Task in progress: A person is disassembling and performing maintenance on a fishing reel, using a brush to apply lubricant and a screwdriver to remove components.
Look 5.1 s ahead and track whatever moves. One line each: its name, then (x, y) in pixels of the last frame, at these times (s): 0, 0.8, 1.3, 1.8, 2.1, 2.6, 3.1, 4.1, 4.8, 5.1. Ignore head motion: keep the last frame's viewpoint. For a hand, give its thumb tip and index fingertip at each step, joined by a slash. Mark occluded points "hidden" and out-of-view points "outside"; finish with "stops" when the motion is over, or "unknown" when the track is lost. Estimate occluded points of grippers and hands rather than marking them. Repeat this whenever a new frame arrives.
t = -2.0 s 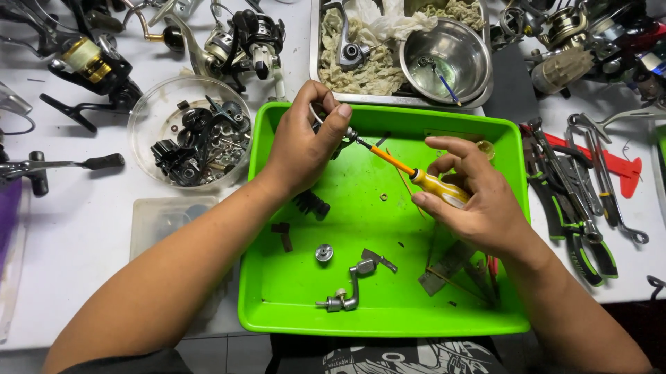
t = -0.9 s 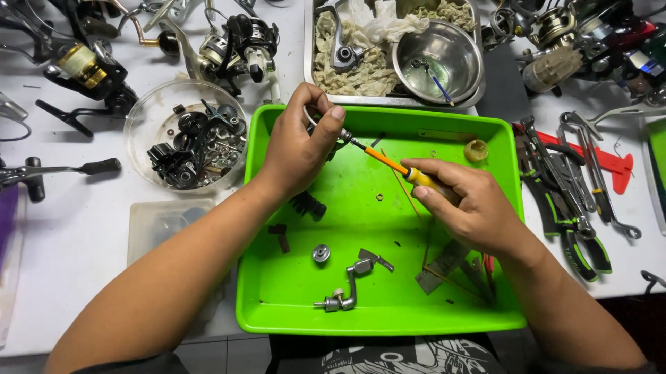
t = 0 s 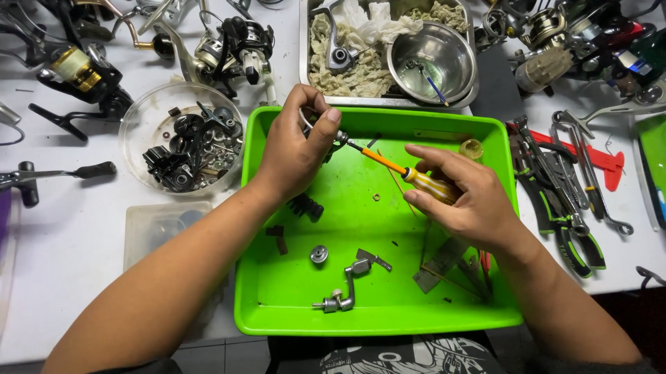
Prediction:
yellow and orange screwdriver: (410, 175) (408, 171) (444, 161) (570, 161) (568, 154) (557, 160) stops
dark gray reel rotor with bail wire: (321, 133) (319, 133) (318, 132) (322, 134) (327, 135) (331, 136) (333, 137) stops
left hand: (335, 113)/(324, 113) (331, 109)/(321, 110) (331, 107)/(324, 108) (334, 111)/(323, 108) (345, 119)/(329, 111) (355, 136)/(337, 119) (361, 143)/(343, 123) stops
right hand: (409, 193)/(407, 146) (418, 182)/(400, 160) (443, 175)/(436, 150) (566, 174)/(577, 153) (557, 150)/(560, 133) (367, 159)/(363, 157) (361, 162)/(368, 164) (362, 166)/(372, 169) (362, 167)/(365, 162) (356, 178)/(358, 150)

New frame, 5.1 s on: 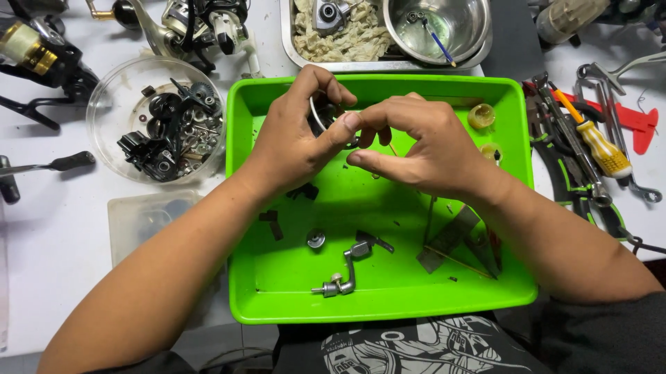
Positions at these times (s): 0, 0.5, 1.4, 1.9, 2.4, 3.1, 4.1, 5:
dark gray reel rotor with bail wire: (327, 116) (335, 120) (341, 123) (346, 123) (348, 116) (356, 129) (365, 133) (370, 140)
left hand: (354, 117)/(334, 103) (364, 131)/(343, 106) (359, 120)/(325, 120) (359, 119)/(326, 124) (369, 119)/(364, 101) (357, 115)/(360, 116) (360, 118)/(364, 115) (364, 126)/(369, 107)
right hand: (351, 159)/(352, 128) (359, 137)/(359, 116) (368, 128)/(372, 111) (372, 125)/(376, 111) (369, 118)/(372, 105) (362, 125)/(367, 100) (369, 126)/(385, 97) (374, 123)/(396, 91)

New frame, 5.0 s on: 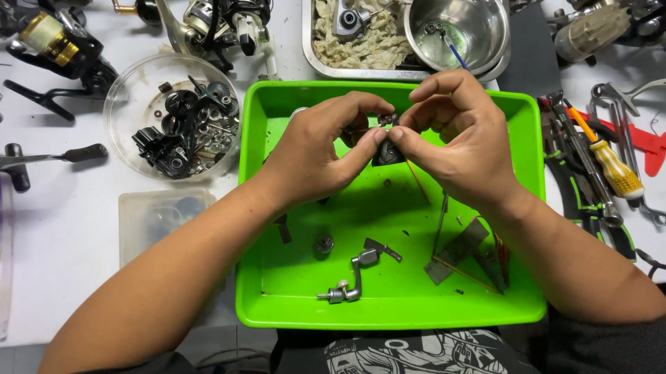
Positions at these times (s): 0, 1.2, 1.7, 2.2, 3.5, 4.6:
dark gray reel rotor with bail wire: (387, 149) (386, 147) (385, 147) (386, 146) (379, 136) (376, 133)
left hand: (382, 134)/(388, 115) (381, 132)/(382, 116) (380, 131)/(382, 116) (380, 131)/(385, 111) (379, 127)/(375, 115) (379, 125)/(382, 112)
right hand: (392, 132)/(416, 101) (392, 132)/(413, 101) (390, 132)/(411, 101) (391, 130)/(404, 96) (394, 124)/(396, 109) (386, 134)/(410, 90)

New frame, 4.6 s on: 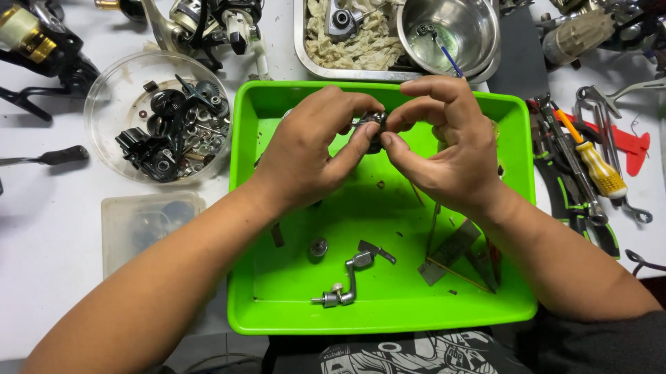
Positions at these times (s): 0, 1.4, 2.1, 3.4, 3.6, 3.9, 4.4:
dark gray reel rotor with bail wire: (371, 135) (391, 130) (393, 118) (375, 137) (374, 138) (373, 134) (385, 141)
small metal line roller: (379, 118) hidden hidden (357, 115) (356, 114) (354, 110) (367, 121)
left hand: (374, 127)/(377, 114) (376, 158)/(385, 135) (370, 134)/(375, 115) (358, 126)/(363, 115) (358, 124)/(363, 116) (356, 119)/(359, 112) (368, 134)/(374, 121)
right hand: (381, 136)/(405, 92) (381, 170)/(391, 91) (379, 152)/(389, 87) (366, 161)/(367, 111) (366, 164)/(379, 114) (368, 158)/(386, 135) (403, 127)/(397, 101)

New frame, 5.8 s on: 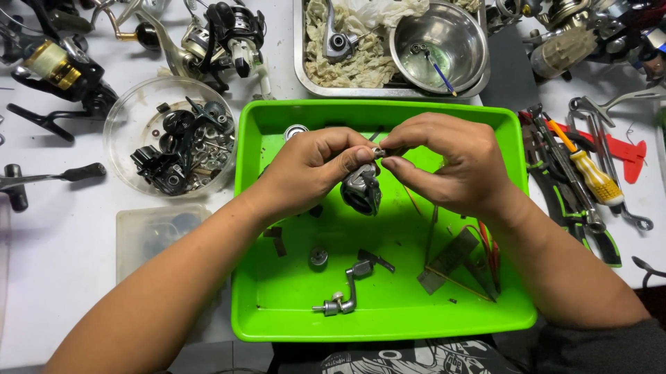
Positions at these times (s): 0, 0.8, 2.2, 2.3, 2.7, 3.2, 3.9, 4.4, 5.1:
small metal line roller: (378, 153) (380, 144) (379, 151) (380, 151) (381, 154) (381, 153) (391, 142) (412, 135) (407, 144)
left hand: (369, 155)/(373, 162) (365, 145)/(369, 157) (369, 160)/(370, 153) (371, 162)/(371, 153) (374, 169)/(370, 158) (375, 167)/(371, 155) (371, 158)/(370, 151) (360, 138)/(364, 132) (365, 146)/(369, 138)
right hand: (381, 157)/(384, 147) (386, 149)/(384, 137) (376, 161)/(382, 144) (377, 159)/(382, 146) (381, 162)/(383, 147) (378, 160)/(385, 146) (388, 151)/(390, 137) (416, 143)/(403, 132) (413, 153)/(402, 140)

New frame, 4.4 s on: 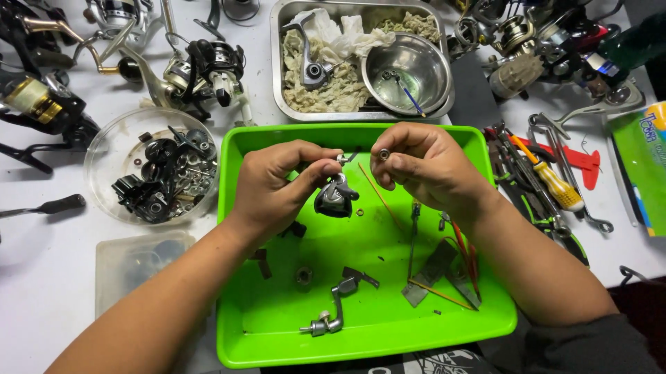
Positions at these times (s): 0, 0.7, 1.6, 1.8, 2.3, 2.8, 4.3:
dark gray reel rotor with bail wire: (335, 197) (335, 205) (342, 207) (343, 208) (341, 203) (343, 203) (344, 197)
small metal line roller: (384, 154) (380, 163) (373, 169) (373, 167) (371, 163) (374, 160) (354, 165)
left hand: (335, 159)/(338, 153) (339, 167)/(343, 159) (346, 171)/(345, 164) (345, 171)/(346, 162) (343, 167)/(345, 159) (337, 165)/(346, 159) (345, 165)/(352, 159)
right hand: (388, 161)/(376, 151) (386, 171)/(375, 159) (376, 181)/(370, 162) (375, 180)/(369, 162) (372, 174)/(367, 156) (378, 168)/(369, 153) (352, 168)/(354, 160)

